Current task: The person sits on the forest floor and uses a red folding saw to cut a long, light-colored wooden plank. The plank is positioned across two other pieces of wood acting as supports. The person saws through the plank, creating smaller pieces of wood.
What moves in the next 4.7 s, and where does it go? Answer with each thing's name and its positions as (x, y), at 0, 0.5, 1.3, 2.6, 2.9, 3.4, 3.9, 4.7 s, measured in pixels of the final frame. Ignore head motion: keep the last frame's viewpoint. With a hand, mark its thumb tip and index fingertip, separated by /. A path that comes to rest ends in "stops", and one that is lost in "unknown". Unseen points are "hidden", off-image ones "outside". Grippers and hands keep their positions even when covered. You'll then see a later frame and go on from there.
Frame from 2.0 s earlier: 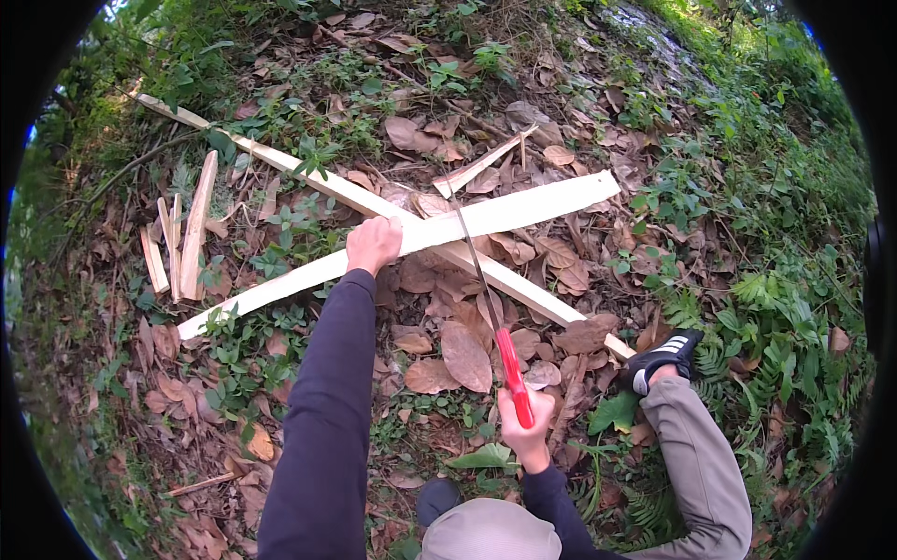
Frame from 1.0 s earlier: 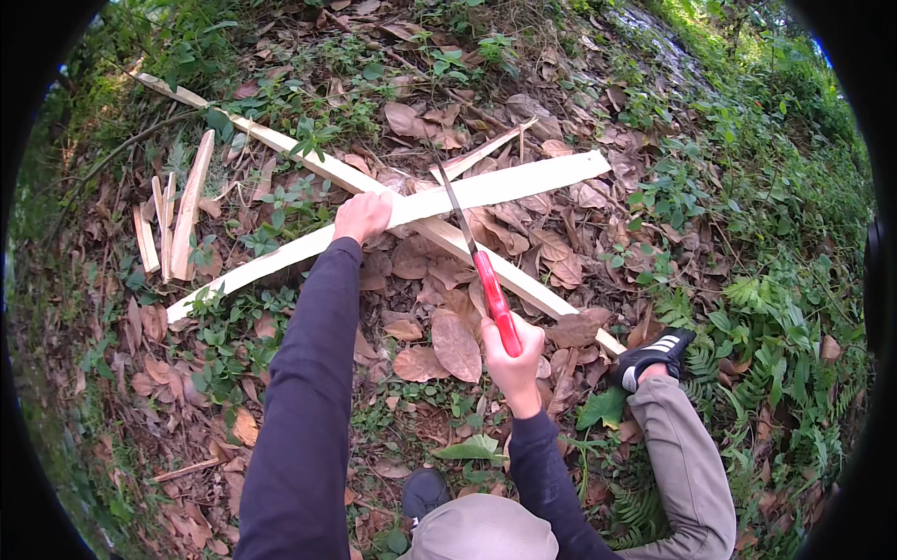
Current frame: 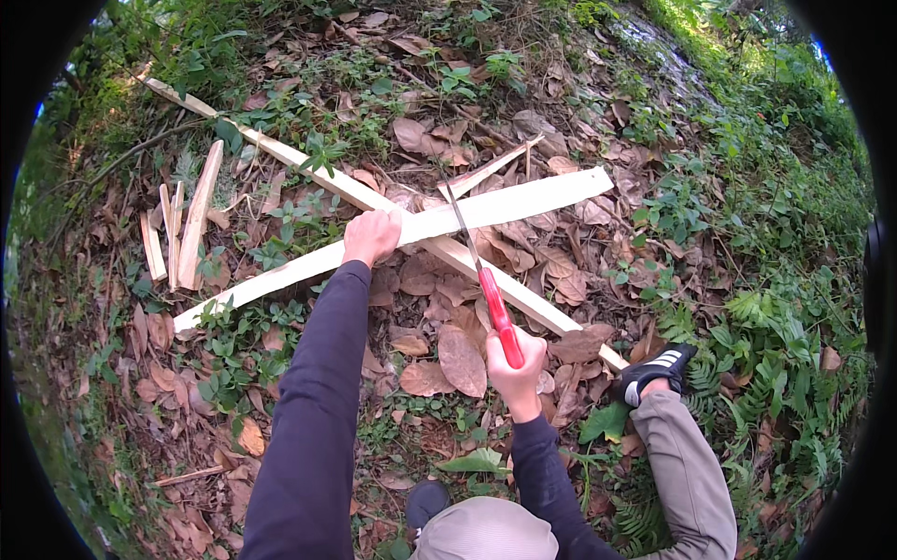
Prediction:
red-handled saw: (481, 267) (482, 315) (501, 330) (508, 339) (505, 320) (504, 325) (508, 322) (495, 316)
wide pale wooden plank: (415, 227) (408, 230) (409, 230) (406, 236) (407, 236) (406, 239) (410, 247) (414, 242)
left hand: (393, 210)/(383, 227) (395, 213)/(383, 226) (396, 214)/(384, 229) (394, 217)/(383, 232) (394, 220)/(383, 233) (376, 262)/(364, 239) (376, 266)/(369, 257) (379, 266)/(371, 255)
right hand: (493, 336)/(494, 341) (485, 388)/(492, 398) (503, 387)/(504, 395) (512, 415)/(512, 420) (510, 387)/(514, 401) (511, 389)/(516, 400) (512, 395)/(514, 400) (497, 389)/(500, 400)

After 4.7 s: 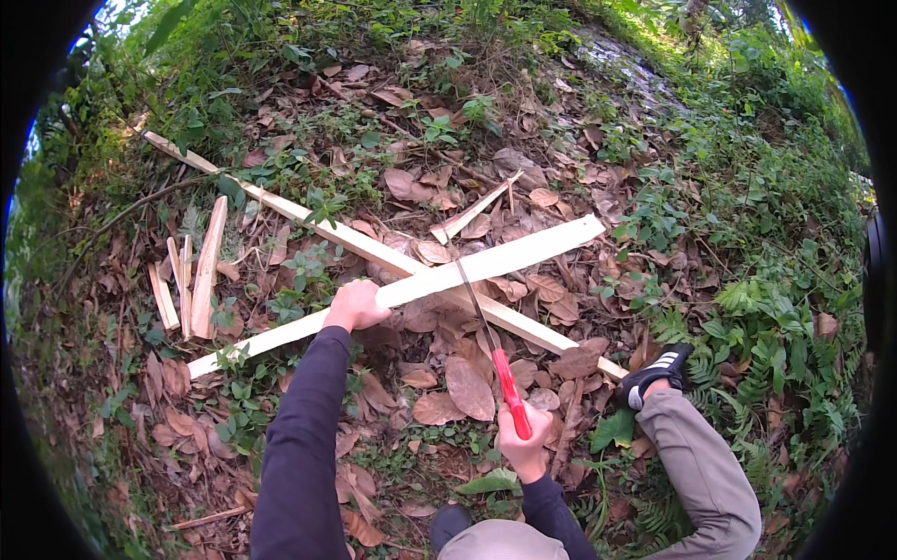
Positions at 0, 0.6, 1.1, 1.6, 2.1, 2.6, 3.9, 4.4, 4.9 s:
red-handled saw: (495, 346) (505, 350) (508, 376) (502, 366) (489, 348) (481, 324) (486, 348) (482, 321) (482, 322)
right hand: (504, 412)/(508, 421) (518, 406)/(524, 420) (534, 429)/(523, 446) (522, 418)/(519, 439) (514, 400)/(513, 419) (504, 373)/(505, 396) (502, 398)/(497, 418) (505, 367)/(499, 387) (501, 368)/(495, 390)

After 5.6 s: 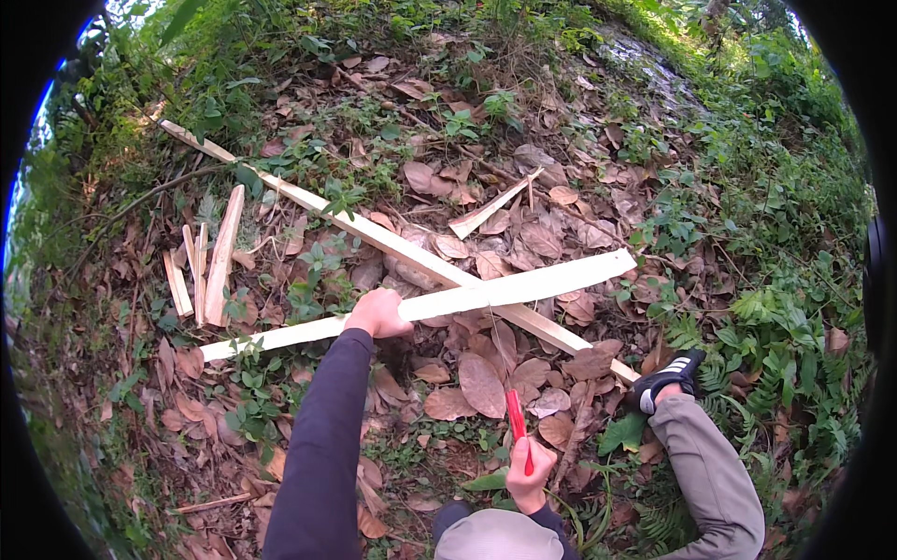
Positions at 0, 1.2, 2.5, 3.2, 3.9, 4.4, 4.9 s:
red-handled saw: (509, 385) (507, 332) (506, 362) (498, 343) (508, 350) (494, 317) (495, 321)
left hand: (407, 326)/(394, 313) (404, 320)/(392, 310) (407, 322)/(395, 310) (401, 318)/(391, 308) (402, 318)/(392, 308) (403, 322)/(389, 311) (413, 314)/(410, 295)
right hand: (520, 438)/(514, 447) (528, 377)/(522, 405) (516, 402)/(514, 413) (514, 398)/(512, 412) (524, 402)/(519, 423) (507, 370)/(504, 386) (506, 371)/(501, 388)

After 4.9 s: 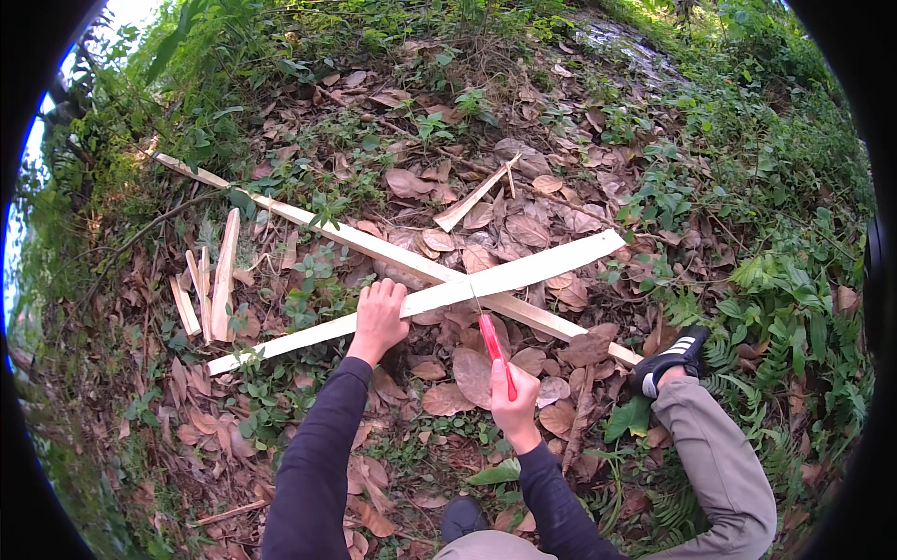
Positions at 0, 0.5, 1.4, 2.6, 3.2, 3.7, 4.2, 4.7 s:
red-handled saw: (482, 314) (488, 317) (491, 320) (495, 323) (495, 345) (502, 349) (521, 403) (710, 435)
wide pale wooden plank: (425, 300) (430, 298) (425, 303) (426, 286) (426, 278) (427, 275) (410, 276) (391, 281)
left hand: (408, 315)/(403, 297) (439, 304)/(428, 296) (439, 306)/(432, 300) (441, 295)/(418, 280) (415, 261)/(405, 274) (414, 261)/(408, 274) (409, 265)/(401, 274) (371, 291)/(371, 283)
right hand: (496, 362)/(495, 380) (486, 377)/(501, 393) (493, 389)/(503, 399) (506, 386)/(518, 398) (506, 401)/(514, 408) (512, 409)/(516, 416) (538, 474)/(549, 484) (755, 500)/(768, 494)

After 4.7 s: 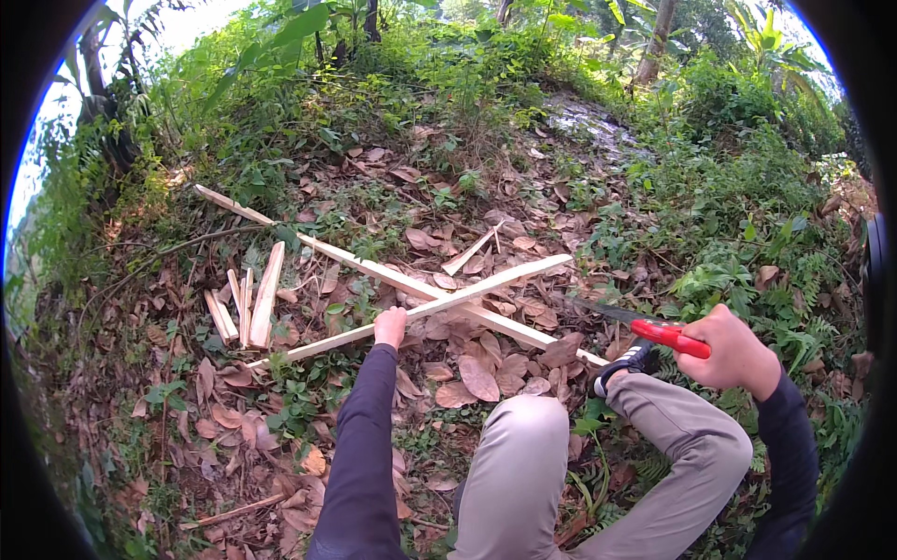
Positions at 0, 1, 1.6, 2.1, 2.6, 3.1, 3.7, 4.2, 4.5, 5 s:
red-handled saw: (634, 323) (604, 341) (620, 308) (498, 229) (500, 237) (496, 236) (513, 245) (511, 319) stops
wide pale wooden plank: (418, 312) (438, 311) (438, 326) (453, 319) (454, 323) (450, 323) (439, 325) (439, 316) stops
left hand: (401, 319)/(402, 313) (414, 320)/(388, 331) (426, 329)/(404, 340) (426, 334)/(405, 344) (425, 340)/(406, 348) (423, 338)/(404, 345) (425, 329)/(403, 340) (430, 316)/(410, 331) (421, 305)/(411, 323) (421, 304)/(410, 321)
right hand: (687, 360)/(698, 359) (632, 363)/(650, 355) (655, 315)/(656, 327) (492, 264)/(501, 266) (492, 270)/(502, 273) (490, 267)/(500, 269) (518, 280)/(524, 285) (528, 351)/(534, 360) stops

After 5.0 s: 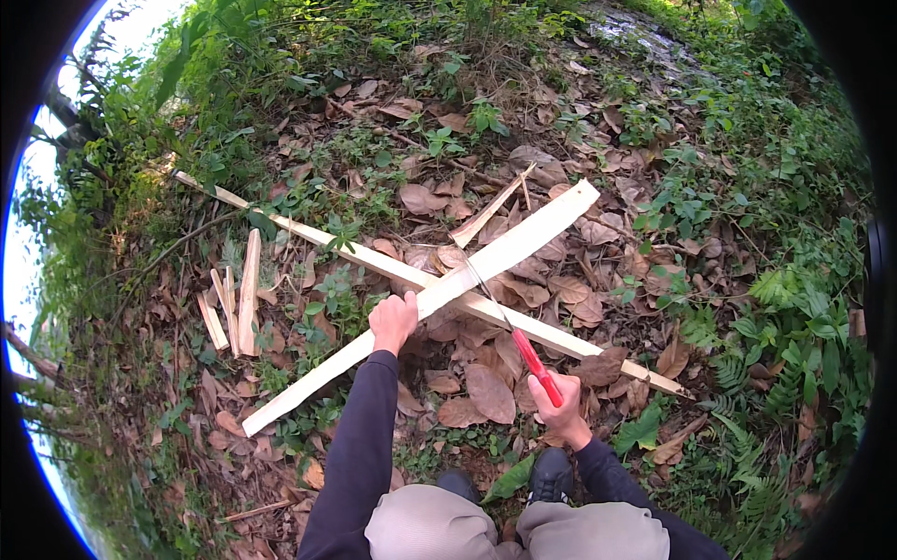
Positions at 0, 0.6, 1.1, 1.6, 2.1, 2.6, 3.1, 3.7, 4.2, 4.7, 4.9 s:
red-handled saw: (513, 328) (517, 331) (508, 330) (525, 349) (527, 330) (508, 313) (509, 332) (507, 323) (532, 352) (521, 350) (505, 333)
left hand: (408, 292)/(400, 310) (410, 291)/(402, 309) (417, 290)/(407, 314) (421, 295)/(407, 317) (424, 297)/(408, 315) (407, 323)/(396, 310) (406, 319)/(397, 309) (402, 315)/(394, 308) stops
right hand: (532, 379)/(540, 393) (540, 380)/(550, 392) (524, 385)/(535, 396) (545, 396)/(550, 389) (557, 388)/(561, 377) (533, 363)/(539, 378) (525, 382)/(541, 394) (536, 375)/(546, 389) (549, 392)/(560, 410) (539, 398)/(551, 414) (531, 384)/(540, 402)

